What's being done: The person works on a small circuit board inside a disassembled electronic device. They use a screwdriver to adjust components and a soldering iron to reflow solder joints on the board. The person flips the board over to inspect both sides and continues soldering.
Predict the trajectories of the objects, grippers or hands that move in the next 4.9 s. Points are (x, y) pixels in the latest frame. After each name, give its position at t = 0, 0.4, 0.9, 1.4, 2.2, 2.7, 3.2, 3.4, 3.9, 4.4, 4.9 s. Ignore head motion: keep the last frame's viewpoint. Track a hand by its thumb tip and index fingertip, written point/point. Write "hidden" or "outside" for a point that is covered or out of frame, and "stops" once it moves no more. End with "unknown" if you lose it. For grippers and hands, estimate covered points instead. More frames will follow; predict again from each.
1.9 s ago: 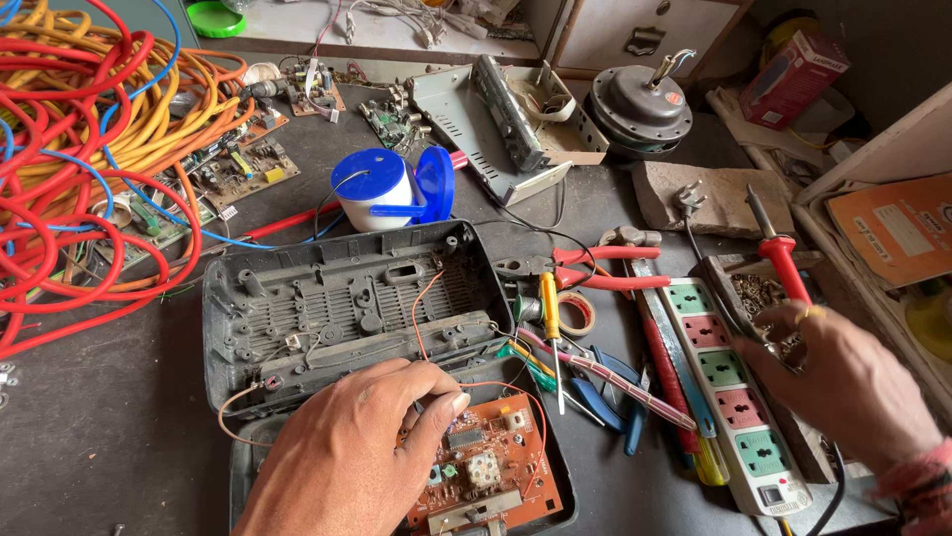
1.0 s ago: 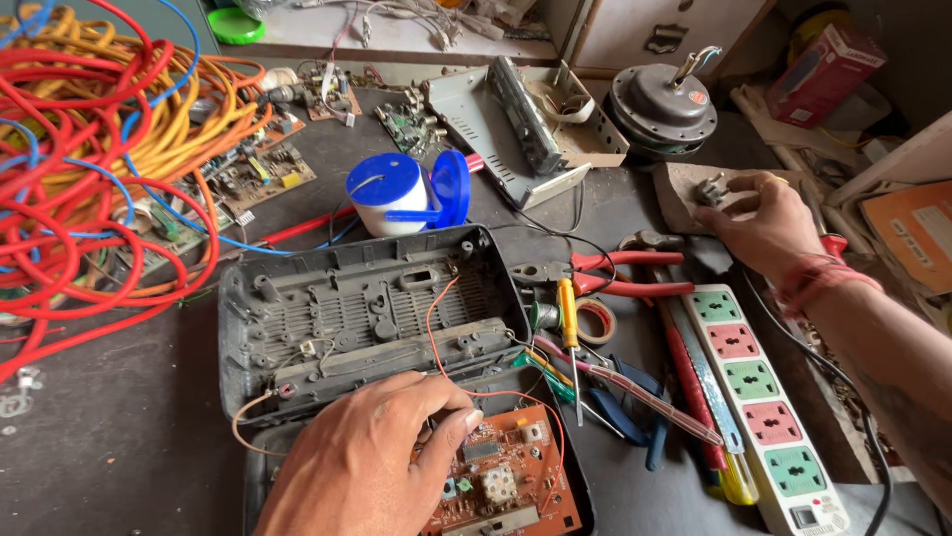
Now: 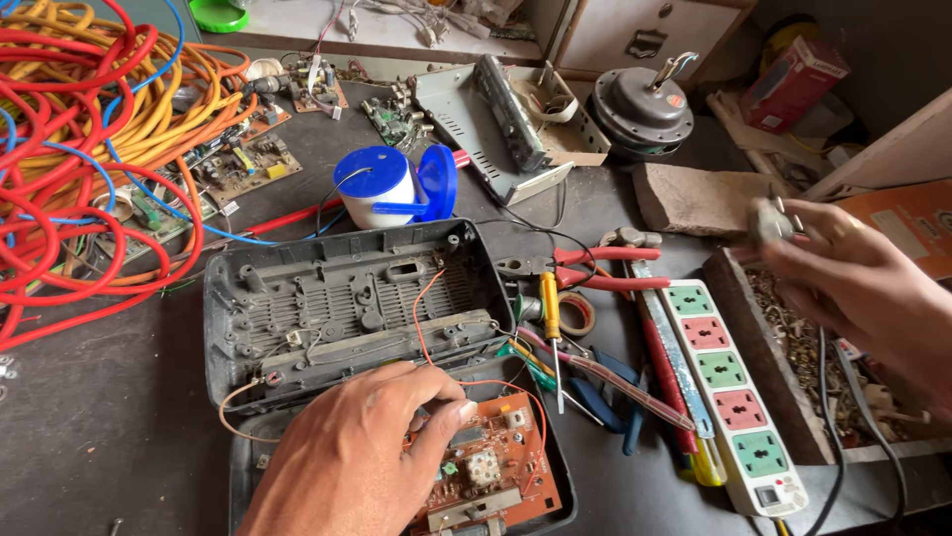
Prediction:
grey power plug with black cord: (771, 223) (809, 326) (764, 358) (753, 368) (739, 374) (740, 379) (728, 379) (731, 386) stops
left hand: (457, 413)/(442, 399) (462, 417)/(446, 407) (469, 417)/(444, 408) (471, 415)/(444, 405) (470, 411)/(445, 410) (453, 411)/(437, 400) (469, 414)/(446, 403) (470, 422)/(449, 416) (474, 432)/(447, 417) (440, 429)/(439, 409) (439, 423)/(430, 415)
right hand: (777, 251)/(777, 214) (842, 341)/(816, 334) (780, 380)/(764, 339) (778, 384)/(749, 338) (757, 389)/(743, 357) (760, 394)/(741, 359) (754, 398)/(740, 369) (752, 398)/(742, 370) (599, 383)/(592, 369) (595, 384)/(593, 368) (578, 364)/(582, 345)

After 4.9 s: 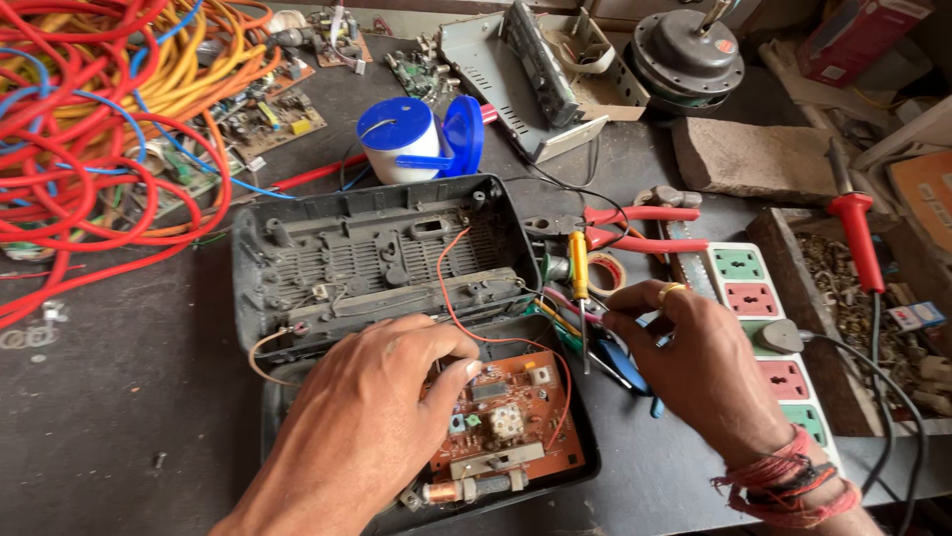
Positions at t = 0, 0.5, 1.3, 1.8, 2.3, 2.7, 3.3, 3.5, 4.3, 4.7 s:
green-handled screwdriver: (568, 338) (569, 336) (643, 320) (614, 344) (604, 349) (601, 357) (588, 367) (573, 374) (581, 373) (588, 371)
left hand: (464, 370)/(456, 364) (462, 367)/(453, 367) (460, 362)/(453, 358) (458, 366)/(455, 359) (464, 370)/(457, 367) (475, 376)/(466, 371) (514, 402)/(501, 382) (518, 423)/(514, 388) (540, 426)/(529, 384) (535, 427)/(525, 401)
right hand: (606, 319)/(611, 300) (572, 355)/(568, 318) (619, 369)/(658, 266) (588, 380)/(621, 301) (579, 384)/(612, 305) (582, 386)/(602, 312) (585, 384)/(582, 311) (582, 399)/(569, 323) (600, 390)/(593, 334) (613, 397)/(598, 335)

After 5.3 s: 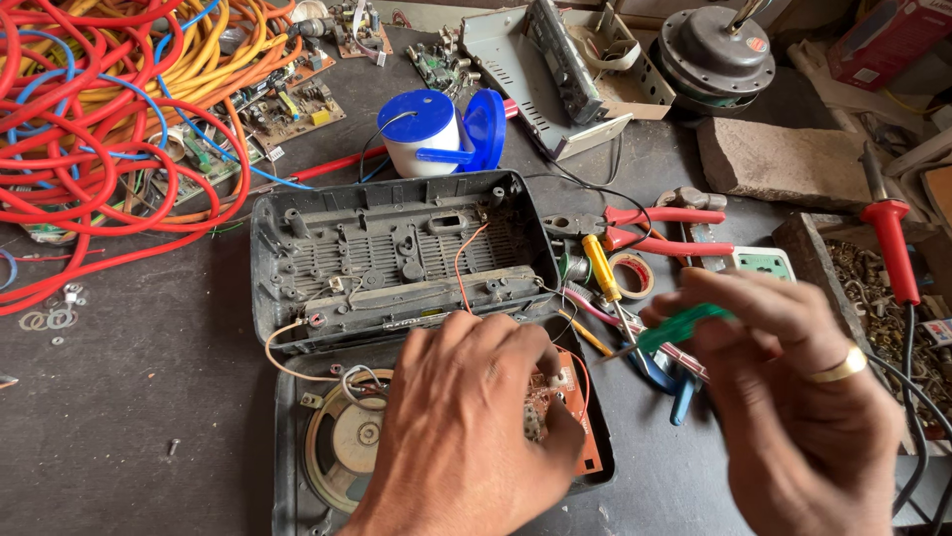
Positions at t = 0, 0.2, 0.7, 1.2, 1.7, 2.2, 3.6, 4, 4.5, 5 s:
green-handled screwdriver: (677, 326) (691, 355) (701, 361) (708, 364) (689, 379) (667, 389) (479, 331) (464, 339) (450, 345) (432, 358)
left hand: (557, 417)/(535, 373) (511, 329)/(502, 325) (477, 266)/(466, 289) (524, 368)/(531, 365) (516, 395)/(537, 376) (518, 394)/(537, 375) (413, 362)/(416, 370) (389, 368)/(406, 361) (388, 375)/(402, 372) (396, 374)/(402, 371)
right hand: (720, 347)/(698, 295) (665, 357)/(639, 329) (574, 416)/(579, 393) (636, 374)/(652, 360) (621, 396)/(641, 386) (612, 411)/(627, 395) (459, 354)/(458, 297) (456, 363)/(440, 312) (442, 367)/(426, 318) (430, 398)/(385, 327)

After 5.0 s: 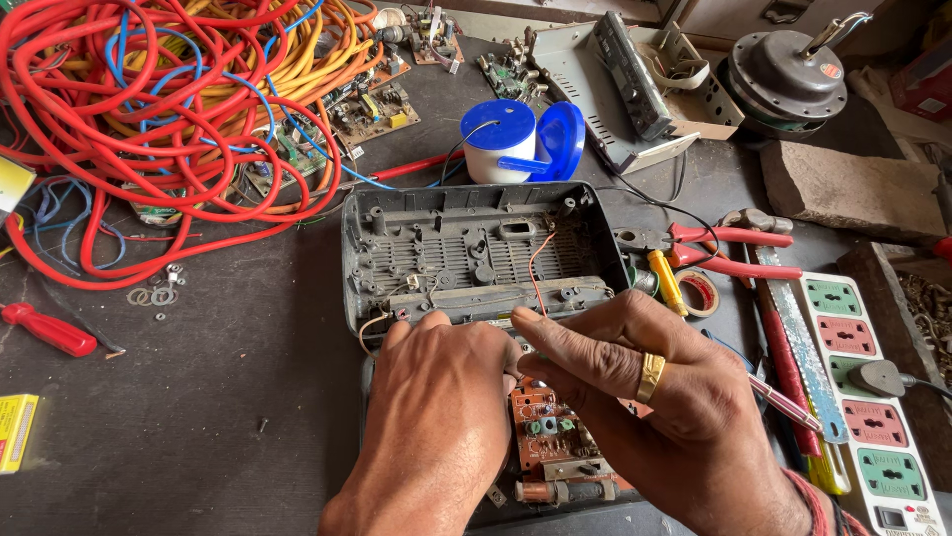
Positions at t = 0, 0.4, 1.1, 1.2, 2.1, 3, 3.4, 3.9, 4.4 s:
green-handled screwdriver: (553, 354) (539, 364) (518, 364) (521, 363) (555, 353) (602, 333) (881, 297) (758, 381) (727, 400)
left hand: (491, 368)/(494, 366) (477, 370)/(501, 373) (474, 372)/(490, 367) (511, 364)/(511, 367) (512, 369)/(511, 377) (522, 376)/(507, 376) (530, 375)/(516, 375) (538, 374)/(509, 360) (307, 351)/(272, 350)
right hand: (548, 393)/(522, 319) (561, 394)/(536, 323) (548, 395)/(523, 330) (567, 384)/(546, 329) (588, 373)/(562, 326) (645, 336)/(626, 286) (842, 316)/(815, 261) (732, 389)/(724, 365) (703, 363)/(717, 345)

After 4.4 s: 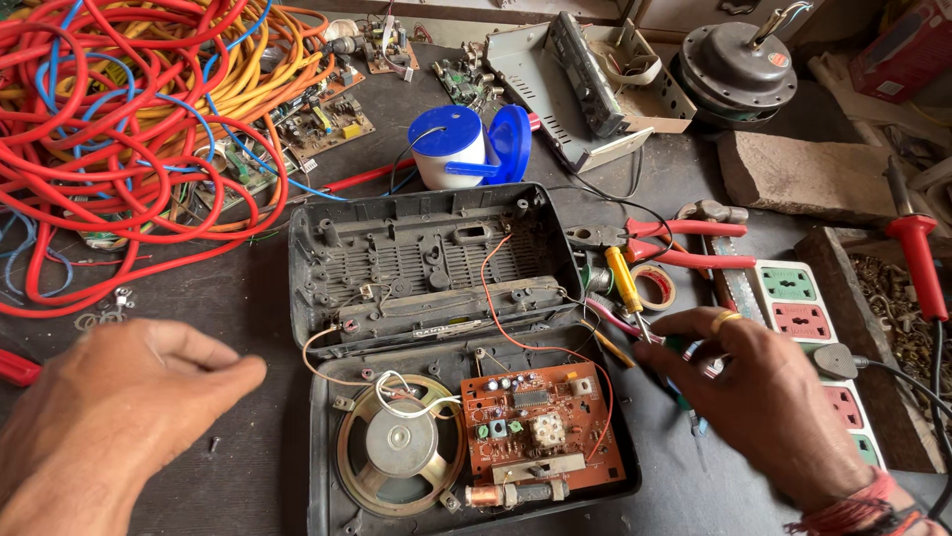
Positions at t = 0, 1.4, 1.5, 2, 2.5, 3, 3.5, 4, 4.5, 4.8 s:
green-handled screwdriver: (675, 392) (636, 397) stops
left hand: (252, 373)/(218, 374) (538, 509)/(545, 347) (559, 511)/(543, 353) (548, 520)/(529, 357) (549, 517)/(531, 360) stops
right hand: (649, 357)/(664, 339) (620, 347)/(636, 326) (620, 345)/(639, 330) (623, 343)/(640, 321) (627, 350)/(640, 338) (593, 365)/(581, 358) (579, 374)/(583, 374) (576, 374)/(580, 376) (578, 376)/(591, 376) (570, 375)/(571, 377)

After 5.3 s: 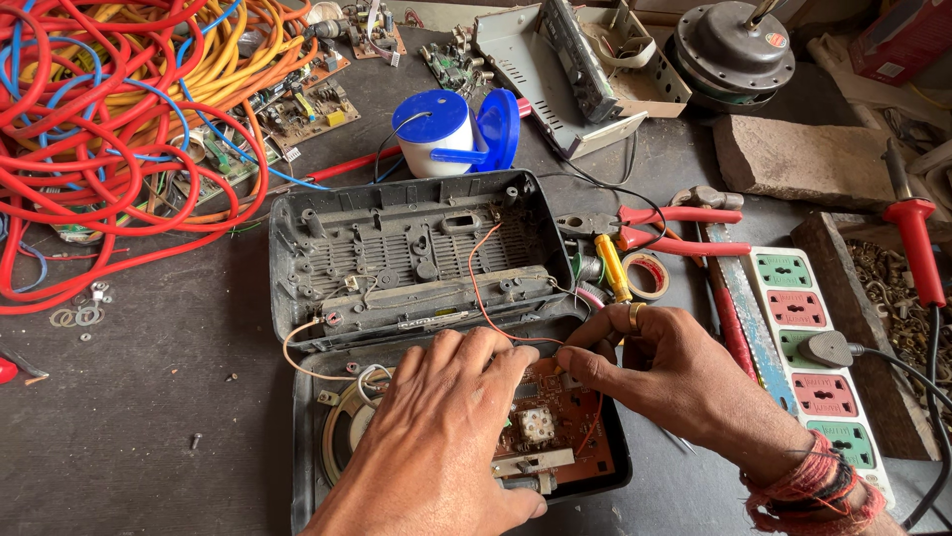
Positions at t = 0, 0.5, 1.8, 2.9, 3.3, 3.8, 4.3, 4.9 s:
left hand: (526, 506)/(516, 349) (527, 503)/(517, 348) (524, 504)/(517, 350) (525, 508)/(547, 367) stops
right hand: (561, 359)/(567, 361) (560, 361)/(566, 360) (563, 356)/(563, 350) (572, 351)/(565, 351) (571, 353)/(562, 353) (577, 374)/(568, 358) (619, 321)/(609, 318) (597, 354)/(609, 355)

